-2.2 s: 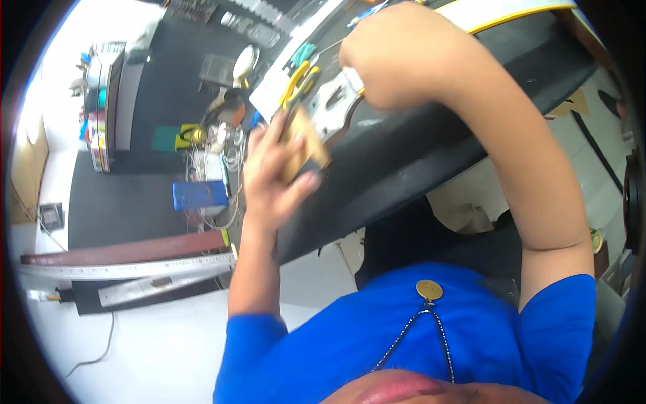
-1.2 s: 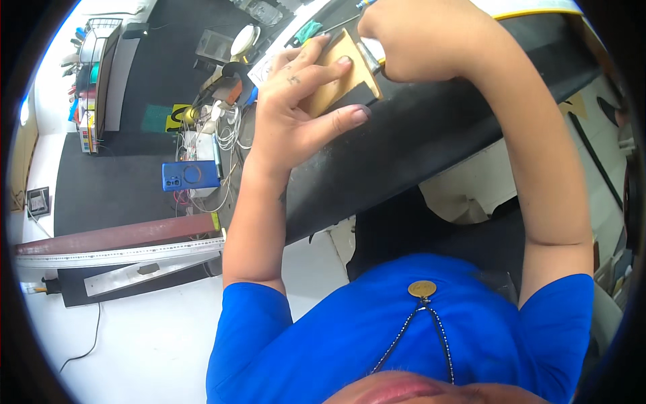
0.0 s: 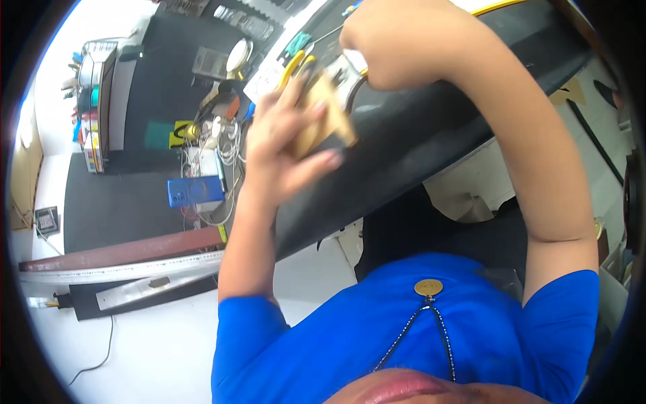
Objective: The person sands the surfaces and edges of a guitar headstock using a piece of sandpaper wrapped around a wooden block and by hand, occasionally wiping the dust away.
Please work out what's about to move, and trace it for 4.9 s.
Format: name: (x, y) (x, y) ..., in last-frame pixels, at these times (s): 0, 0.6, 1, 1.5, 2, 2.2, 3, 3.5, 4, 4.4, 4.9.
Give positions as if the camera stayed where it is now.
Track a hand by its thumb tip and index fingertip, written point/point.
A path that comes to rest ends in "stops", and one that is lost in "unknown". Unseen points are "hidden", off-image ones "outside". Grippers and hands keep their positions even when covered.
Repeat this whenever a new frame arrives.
wooden sanding block with sandpaper: (325, 117) (328, 94) (319, 102) (323, 93) (292, 140) (316, 102) (304, 123) (327, 90) (311, 136) (288, 126) (330, 119)
guitar with white headstock and taped neck: (476, 5) (472, 3) (470, 3) (355, 60) (331, 89) (344, 72) (333, 83) (349, 54) (337, 82) (341, 76) (347, 69)
left hand: (341, 165)/(322, 109) (350, 134)/(329, 81) (344, 144)/(321, 93) (345, 132)/(324, 81) (312, 172)/(291, 132) (336, 138)/(314, 91) (323, 158)/(301, 112) (346, 133)/(324, 77) (329, 170)/(312, 122) (308, 152)/(286, 116) (344, 143)/(319, 100)

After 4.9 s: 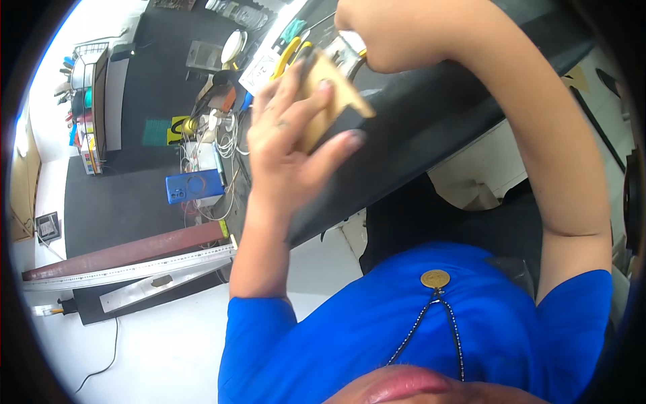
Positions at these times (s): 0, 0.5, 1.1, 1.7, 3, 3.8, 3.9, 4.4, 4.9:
wooden sanding block with sandpaper: (331, 103) (340, 93) (331, 87) (327, 65) (332, 69) (344, 83) (321, 55) (319, 108) (345, 59)
guitar with white headstock and taped neck: (348, 50) (353, 44) (351, 49) (350, 38) outside outside outside stops
left hand: (347, 128)/(319, 84) (360, 117)/(329, 72) (355, 120)/(333, 69) (356, 98)/(329, 51) (363, 101)/(333, 61) (372, 126)/(342, 78) (353, 81)/(324, 51) (350, 141)/(321, 94) (372, 104)/(344, 58)
right hand: (388, 41)/(393, 36) (384, 42)/(391, 37) (376, 45)/(385, 39) (383, 47)/(391, 44) (387, 47)/(381, 38) (382, 45)/(374, 34) (382, 34)/(382, 34) (390, 38)/(377, 34) (399, 38)/(389, 29)

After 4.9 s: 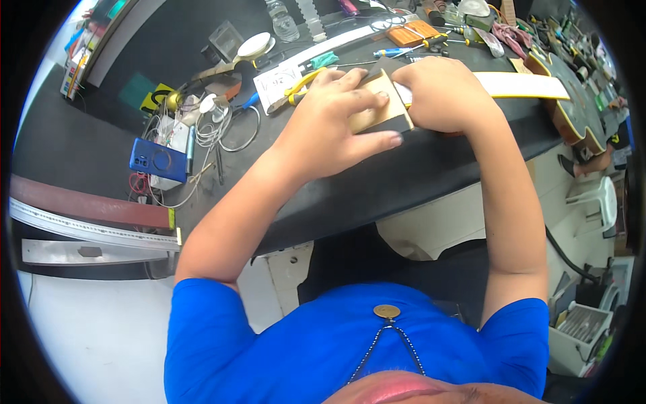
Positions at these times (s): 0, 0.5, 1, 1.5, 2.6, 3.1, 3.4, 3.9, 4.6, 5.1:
wooden sanding block with sandpaper: (378, 105) (376, 104) (365, 111) (332, 121) (306, 115) (307, 115) (312, 112) (317, 109) (318, 108) (313, 111)
guitar with white headstock and taped neck: (495, 85) (491, 83) (486, 80) (479, 79) (415, 95) (424, 95) (420, 93) (310, 117) (289, 139) (405, 87)
left hand: (382, 147)/(376, 103) (387, 148)/(376, 102) (373, 158)/(370, 113) (336, 155)/(333, 108) (290, 67)/(318, 71) (295, 68)/(319, 68) (297, 64)/(320, 64) (296, 64)/(320, 66) (296, 65)/(322, 69) (294, 68)/(321, 74)
right hand: (417, 106)/(410, 96) (410, 103)/(407, 92) (414, 106)/(414, 95) (423, 111)/(420, 96) (430, 113)/(427, 95) (438, 115)/(433, 93) (435, 117)/(428, 88) (342, 163)/(303, 128) (327, 147)/(327, 138) (398, 134)/(400, 76)

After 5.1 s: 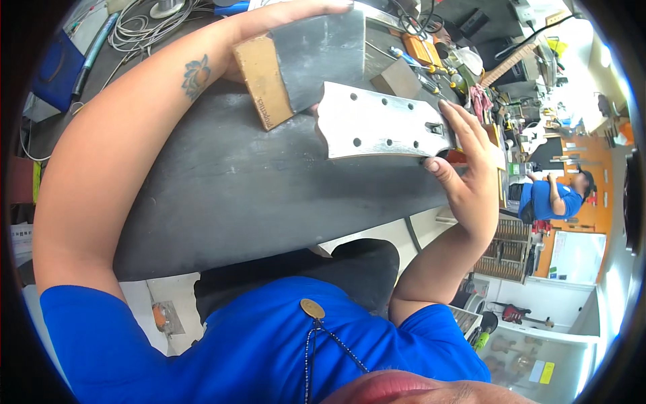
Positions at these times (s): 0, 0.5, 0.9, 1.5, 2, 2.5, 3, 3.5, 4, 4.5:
right hand: (423, 160)/(445, 106) (378, 172)/(425, 100) (294, 298)/(315, 286) (405, 165)/(428, 126) (406, 170)/(428, 131) (407, 169)/(429, 129) (411, 157)/(433, 129) (411, 158)/(432, 132) (426, 135)/(431, 126) (504, 197)/(488, 195)

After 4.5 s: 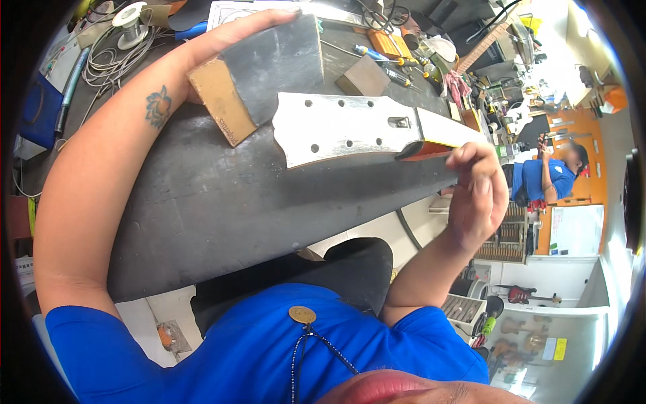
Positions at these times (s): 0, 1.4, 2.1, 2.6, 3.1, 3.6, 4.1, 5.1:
wooden sanding block with sandpaper: (257, 77) (247, 76) (244, 73) (249, 74) stops
guitar with white headstock and taped neck: (444, 129) (437, 123) (448, 127) (476, 135) stops
left hand: (283, 13)/(291, 36) (259, 9)/(279, 33) (271, 13)/(281, 39) (277, 11)/(287, 38) stops
right hand: (483, 181)/(466, 181) (432, 135)/(435, 114) (416, 139)/(426, 115) (382, 155)/(392, 127) (379, 153)/(400, 122) (408, 152)/(426, 119) (383, 150)/(405, 123) (357, 169)/(404, 102)

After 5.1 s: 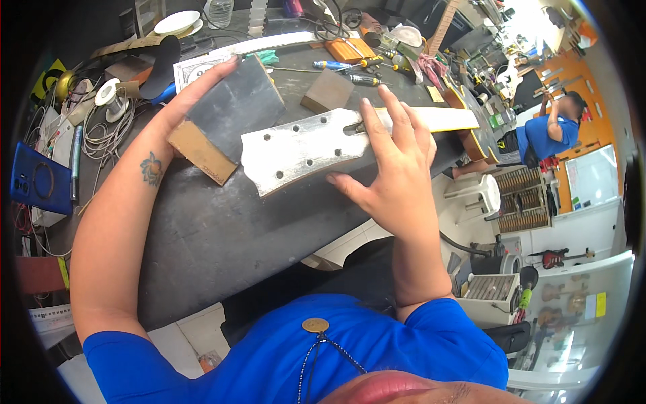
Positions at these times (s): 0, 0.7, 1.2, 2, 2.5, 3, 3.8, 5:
wooden sanding block with sandpaper: (226, 117) (231, 103) (334, 135) (320, 88) (335, 126) (259, 69) (317, 139) (311, 141)
guitar with white headstock and taped neck: (434, 119) (414, 123) (418, 127) (426, 128) (426, 129) (417, 126) (404, 125) (402, 127)
left hand: (231, 57)/(252, 77) (238, 48)/(265, 68) (328, 168)/(338, 102) (328, 122)/(327, 72) (333, 162)/(345, 102) (280, 91)/(270, 53) (328, 171)/(331, 105) (320, 174)/(323, 112)
right hand: (338, 180)/(362, 107) (411, 121)/(421, 108) (392, 123)/(405, 105) (393, 126)/(408, 107) (397, 125)/(411, 107) (396, 124)/(404, 102) (399, 123)/(408, 104) (399, 124)/(408, 105)

